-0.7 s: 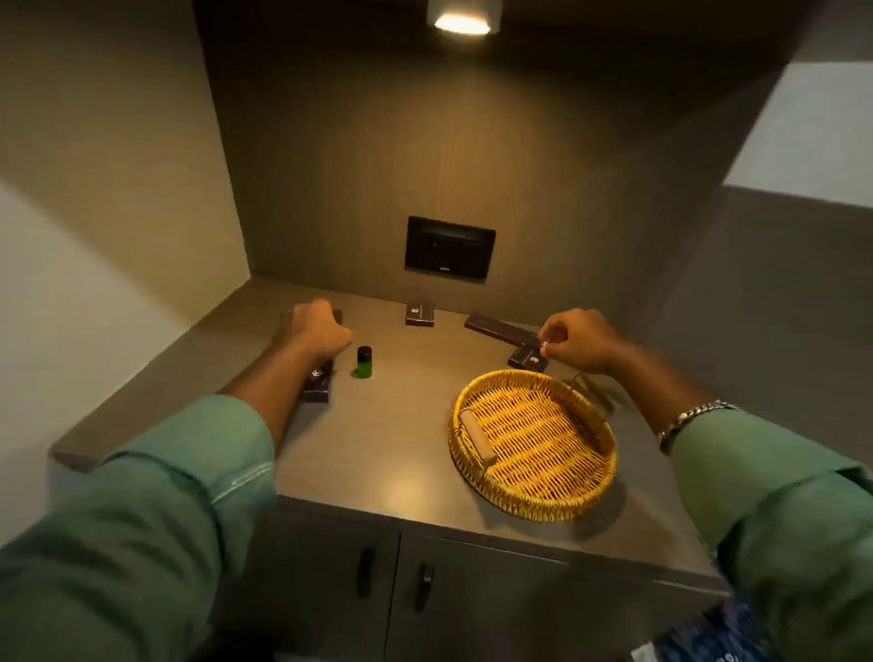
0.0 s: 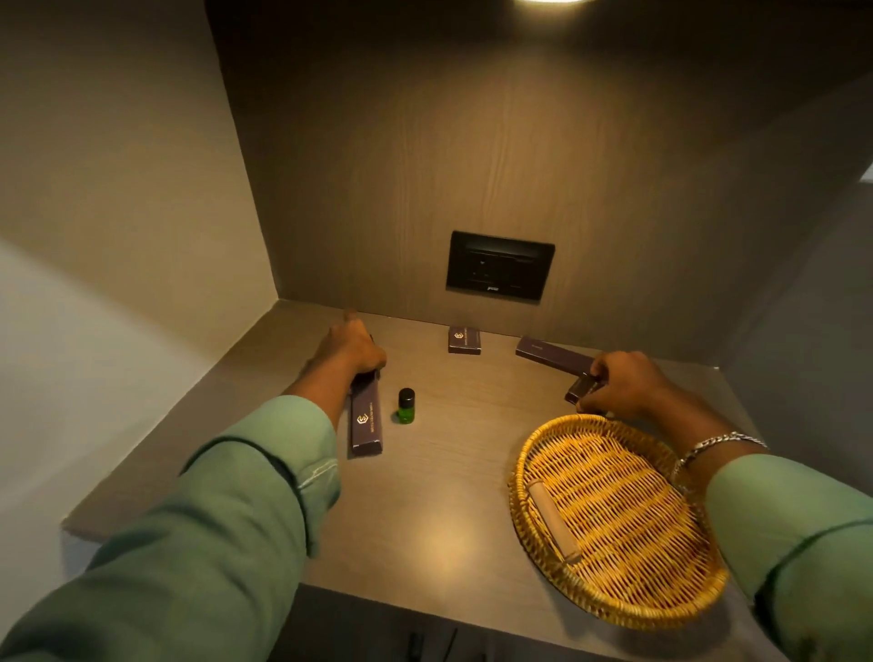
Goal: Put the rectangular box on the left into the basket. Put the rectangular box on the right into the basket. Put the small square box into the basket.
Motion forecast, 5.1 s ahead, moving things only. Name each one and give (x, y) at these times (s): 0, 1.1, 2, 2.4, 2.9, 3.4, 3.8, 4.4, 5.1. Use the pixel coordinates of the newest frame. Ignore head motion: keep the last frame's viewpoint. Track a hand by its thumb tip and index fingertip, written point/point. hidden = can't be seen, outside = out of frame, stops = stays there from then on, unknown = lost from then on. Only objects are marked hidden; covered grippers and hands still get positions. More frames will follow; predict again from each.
long dark purple box: (364, 407) (563, 492) (528, 479) stops
long flat dark purple box: (559, 358) (559, 358) (559, 358) (572, 364) (621, 361) (636, 464) (640, 472) (625, 471) (625, 471)
small square purple box: (582, 390) (656, 557) (658, 579) stops
round wicker basket with wooden handles: (617, 519) (617, 519) (617, 519) (636, 524) (629, 535) (622, 533) (613, 527) (593, 514) (590, 510)
left hand: (383, 362)/(360, 327) (575, 434)/(524, 407) (625, 469)/(578, 411) (623, 583)/(602, 571) (612, 621)/(592, 587) (594, 596)/(573, 568) (564, 573)/(554, 544) (522, 538)/(522, 515) (522, 521)/(512, 508)
right hand: (579, 407)/(590, 379) (636, 578)/(648, 531) (616, 380)/(618, 358) (591, 380)/(596, 370) (628, 387)/(644, 380) (632, 493)/(649, 474) (633, 494)/(640, 468) (573, 372)/(585, 350) (462, 358)/(456, 334)

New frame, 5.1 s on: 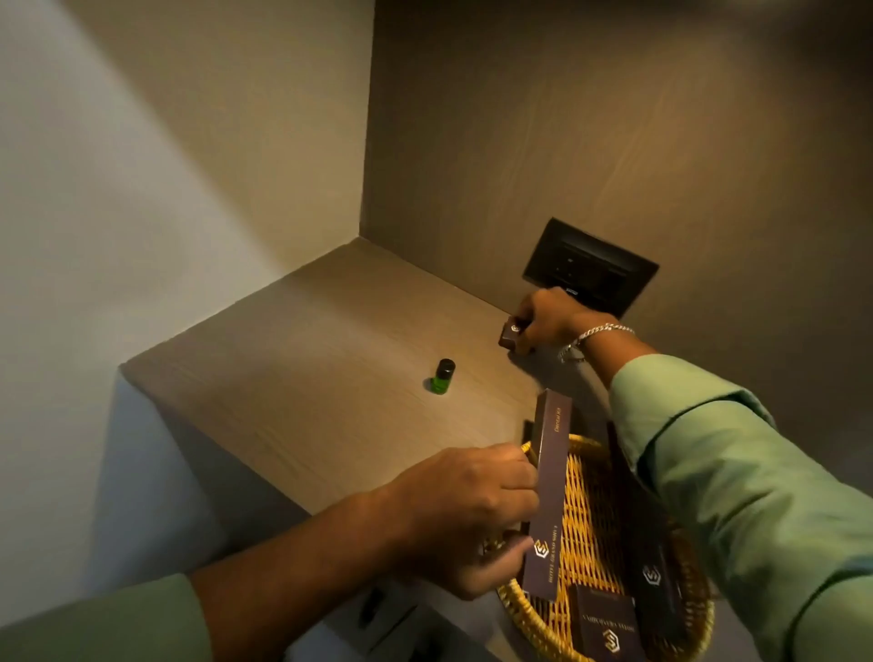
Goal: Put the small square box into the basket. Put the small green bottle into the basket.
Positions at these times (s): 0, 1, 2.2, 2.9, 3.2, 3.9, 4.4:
small square purple box: (513, 333) (599, 548) (565, 561) stops
small green bottle with black cap: (442, 377) (442, 377) (442, 377) (508, 374) (605, 484) (588, 505) (588, 505)
round wicker basket with wooden handles: (603, 560) (614, 576) (570, 581) (581, 572) (579, 574) (578, 573) (509, 473)
left hand: (526, 540)/(521, 522) (524, 539)/(522, 524) (494, 519)/(492, 506) (500, 516)/(492, 511) (494, 518)/(492, 509) (481, 524)/(496, 504) (430, 429)/(451, 411)
right hand: (519, 352)/(521, 327) (578, 546)/(613, 537) (461, 379)/(455, 343) (521, 382)/(517, 359) (615, 482)/(605, 461) (694, 593)/(704, 566) (602, 506)/(615, 489)

